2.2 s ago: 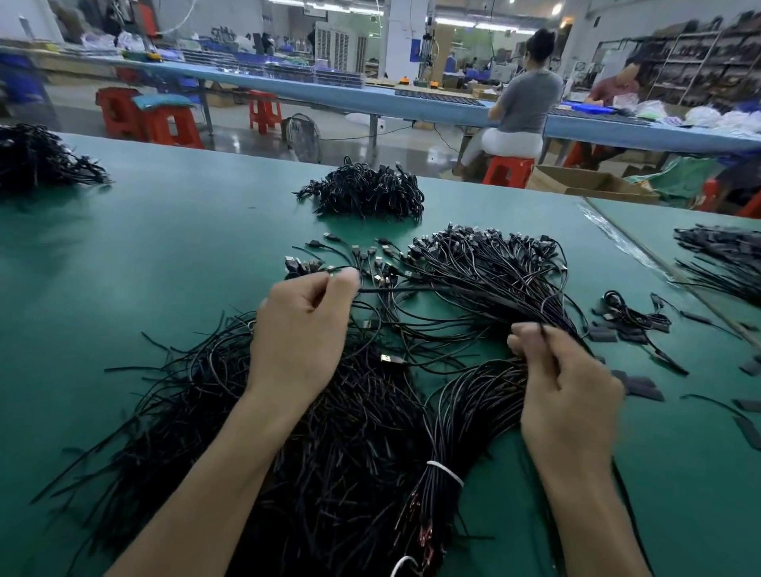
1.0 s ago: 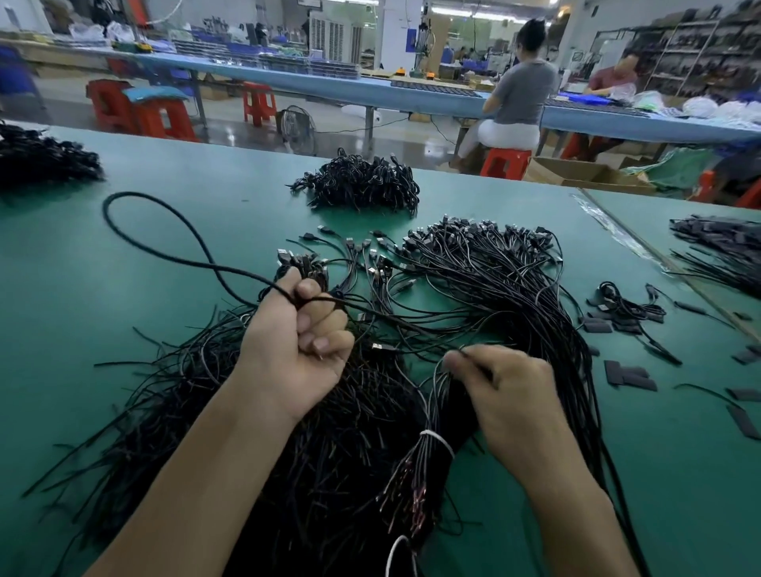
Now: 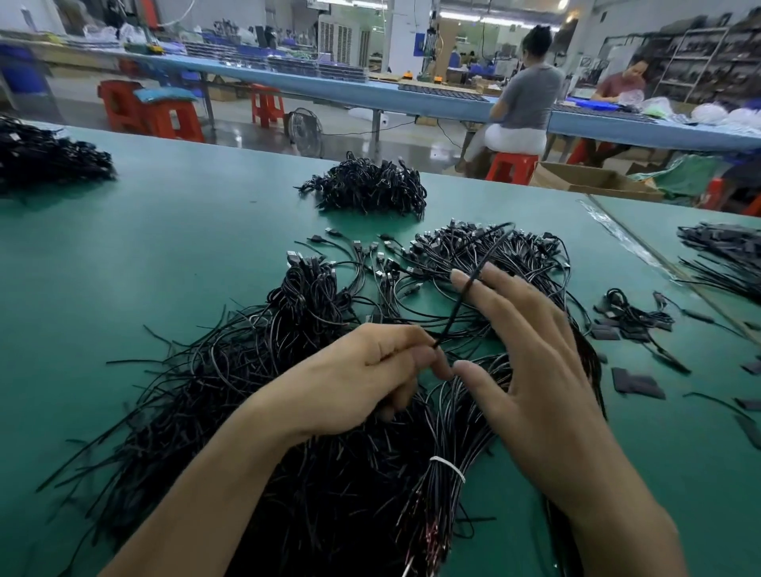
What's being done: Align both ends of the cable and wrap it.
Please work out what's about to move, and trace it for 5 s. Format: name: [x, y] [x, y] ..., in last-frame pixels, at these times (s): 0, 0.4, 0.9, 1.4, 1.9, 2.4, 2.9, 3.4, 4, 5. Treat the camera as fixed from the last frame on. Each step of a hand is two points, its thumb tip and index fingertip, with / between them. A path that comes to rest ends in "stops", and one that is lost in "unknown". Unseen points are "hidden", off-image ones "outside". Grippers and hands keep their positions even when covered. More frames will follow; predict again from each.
black USB cable: [442, 335] [437, 345] [448, 345] [376, 347] [414, 360] [377, 344] [362, 347] [420, 329] [409, 385] [358, 311]
left hand: [429, 346]/[444, 380] [439, 345]/[429, 390] [455, 343]/[429, 426] [372, 270]/[412, 273] [438, 303]/[432, 408] [384, 281]/[416, 285] [397, 266]/[392, 330] [443, 330]/[453, 359] [446, 346]/[391, 400] [355, 279]/[363, 335]
right hand: [451, 364]/[452, 273] [445, 350]/[437, 323] [459, 323]/[453, 333] [392, 380]/[392, 403] [432, 335]/[436, 353] [395, 368]/[387, 379] [435, 333]/[415, 359] [413, 388]/[416, 413] [435, 391]/[442, 377] [383, 400]/[404, 420]

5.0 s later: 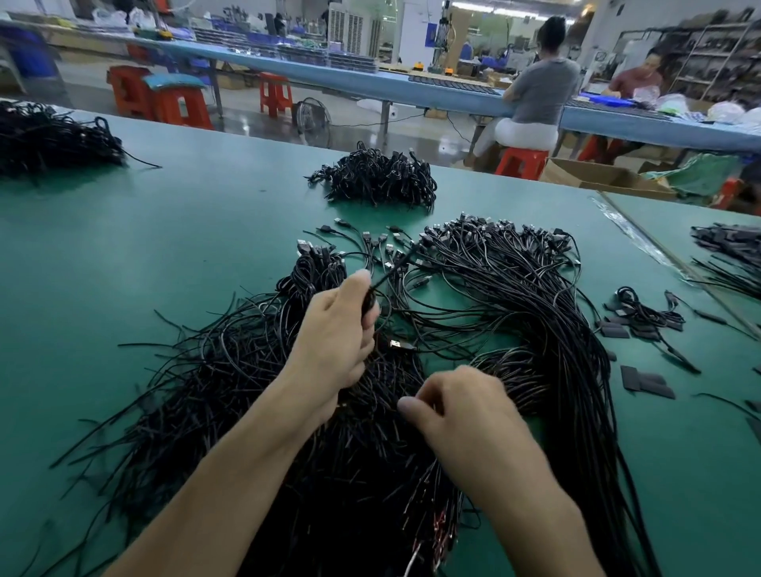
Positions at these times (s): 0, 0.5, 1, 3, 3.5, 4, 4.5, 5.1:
black USB cable: [370, 301] [358, 296] [370, 298] [425, 402] [434, 414] [426, 408] [468, 304] [428, 334]
thin black tie: hidden hidden [436, 398] [418, 373] [417, 397] [440, 365] [478, 315] [449, 319]
left hand: [367, 269]/[374, 325] [342, 248]/[383, 321] [368, 261]/[383, 312] [481, 472]/[461, 439] [441, 464]/[438, 446] [459, 412]/[470, 391] [467, 329]/[451, 307] [445, 298]/[447, 297]
right hand: [392, 390]/[412, 412] [380, 413]/[419, 442] [429, 393]/[433, 413] [414, 377]/[425, 384] [413, 403]/[419, 394] [435, 369]/[439, 357] [470, 311]/[494, 314] [448, 330]/[493, 338]

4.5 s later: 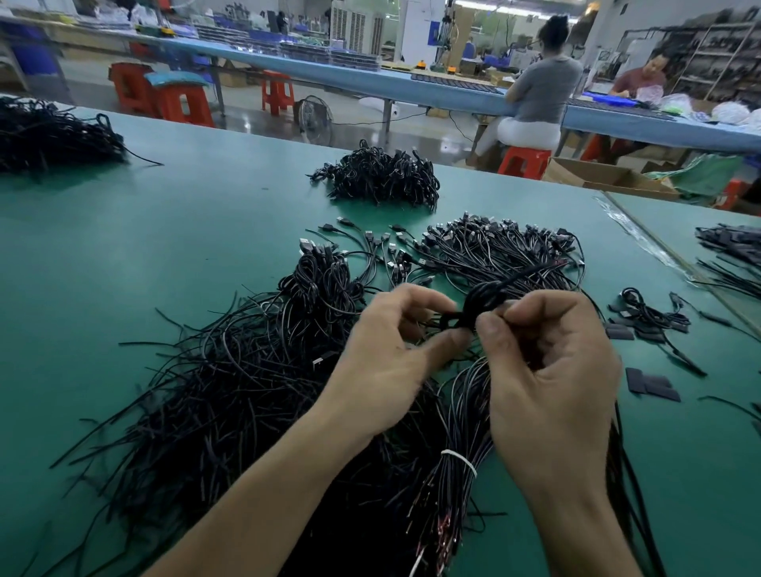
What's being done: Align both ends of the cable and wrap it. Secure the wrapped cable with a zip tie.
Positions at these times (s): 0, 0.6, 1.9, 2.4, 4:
black USB cable: [476, 305] [435, 335] [438, 324] [486, 318] [322, 258]
thin black tie: [485, 316] [456, 320] [443, 336] [492, 323] hidden
left hand: [474, 330]/[457, 308] [453, 299]/[455, 298] [456, 282]/[469, 299] [487, 347]/[452, 351] [342, 244]/[337, 240]
right hand: [478, 312]/[503, 315] [455, 331]/[501, 340] [426, 350]/[469, 360] [499, 310]/[534, 335] [463, 337]/[449, 332]

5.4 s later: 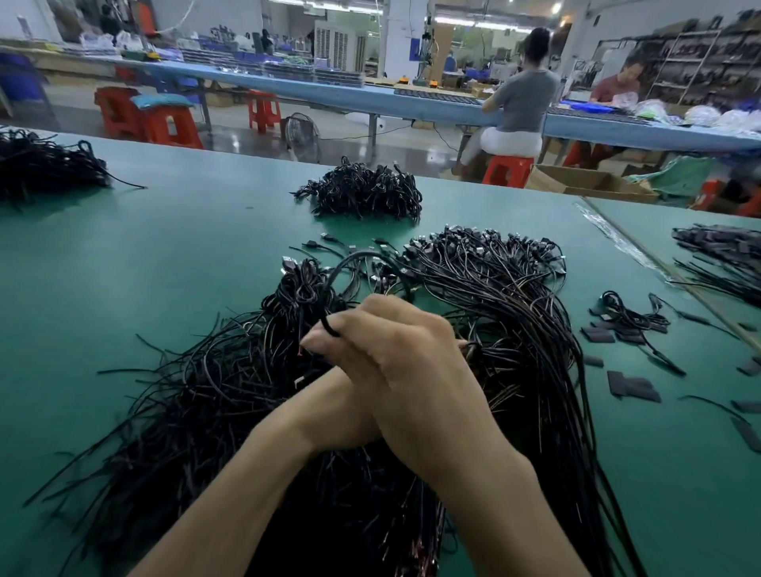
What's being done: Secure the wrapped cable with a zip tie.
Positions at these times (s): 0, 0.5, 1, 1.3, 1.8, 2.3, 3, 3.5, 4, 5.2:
black USB cable: [351, 264] [351, 276] [281, 258] [213, 230] [354, 281] [342, 271] [415, 322] [340, 338] [383, 364] [357, 342]
right hand: [352, 341]/[331, 336] [431, 339]/[421, 335] [456, 363]/[447, 390] [460, 374]/[466, 390] [394, 324]/[388, 298] [533, 326]/[533, 320] [447, 314]/[433, 328] [363, 378]/[373, 408] [437, 331]/[425, 351] [373, 387]/[383, 415]

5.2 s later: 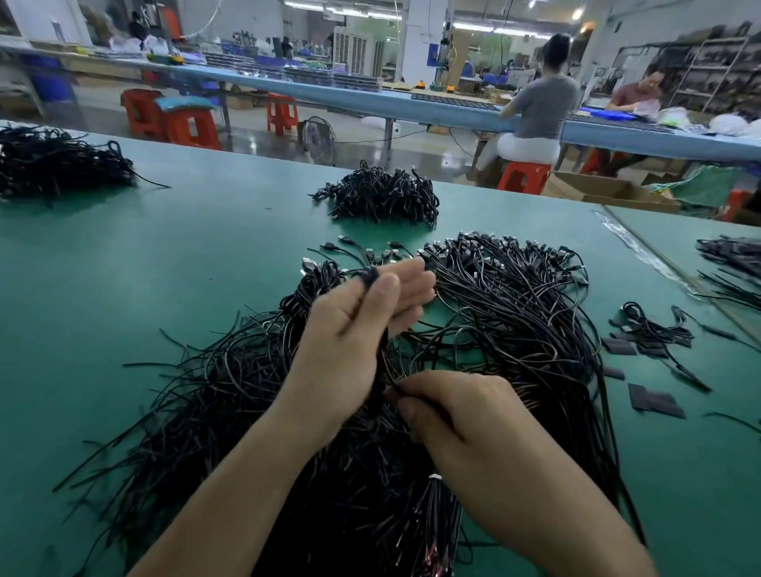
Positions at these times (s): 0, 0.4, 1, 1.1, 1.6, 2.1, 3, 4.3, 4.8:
black USB cable: [380, 345] [426, 389] [422, 375] [402, 388] [346, 304] [333, 304] [408, 332] [405, 421] [410, 429]
thin black tie: hidden hidden hidden hidden hidden hidden [396, 328] [405, 381] [399, 405]
left hand: [393, 283]/[427, 268] [455, 332]/[456, 425] [441, 348]/[439, 391] [435, 343]/[455, 375] [344, 272]/[347, 329] [320, 266]/[342, 334] [393, 276]/[454, 323] [448, 495]/[450, 458] [406, 465]/[428, 428]
right hand: [395, 390]/[404, 419] [435, 376]/[454, 379] [425, 370]/[442, 382] [416, 360]/[431, 370] [394, 422]/[392, 401] [394, 423]/[397, 427] [411, 351]/[421, 356] [396, 404]/[409, 411] [396, 418]/[398, 403]

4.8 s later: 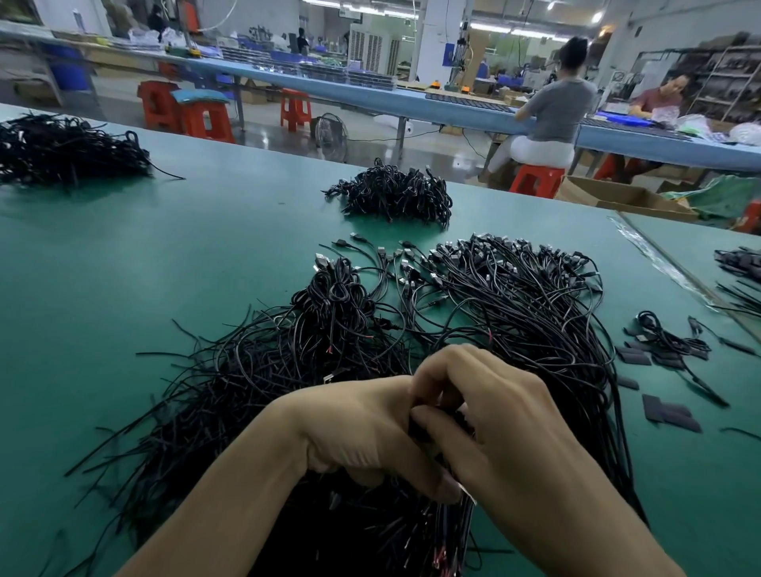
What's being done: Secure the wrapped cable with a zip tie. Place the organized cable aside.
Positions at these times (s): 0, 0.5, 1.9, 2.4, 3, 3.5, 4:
black USB cable: [423, 431] [427, 412] [474, 382] [455, 330] [465, 342] [456, 331] [347, 268]
thin black tie: [415, 406] [427, 393] [486, 341] [460, 347] [479, 340] [466, 349] hidden
left hand: [416, 467]/[441, 431] [434, 417]/[441, 402] [493, 351]/[472, 323] [443, 319]/[457, 306] [495, 352]/[457, 345] [477, 370]/[467, 317] [370, 276]/[350, 261]
right hand: [411, 419]/[414, 404] [423, 405]/[426, 404] [474, 348]/[493, 349] [452, 361]/[486, 357] [481, 346]/[526, 354] [459, 360]/[500, 361] [462, 323]/[463, 246]

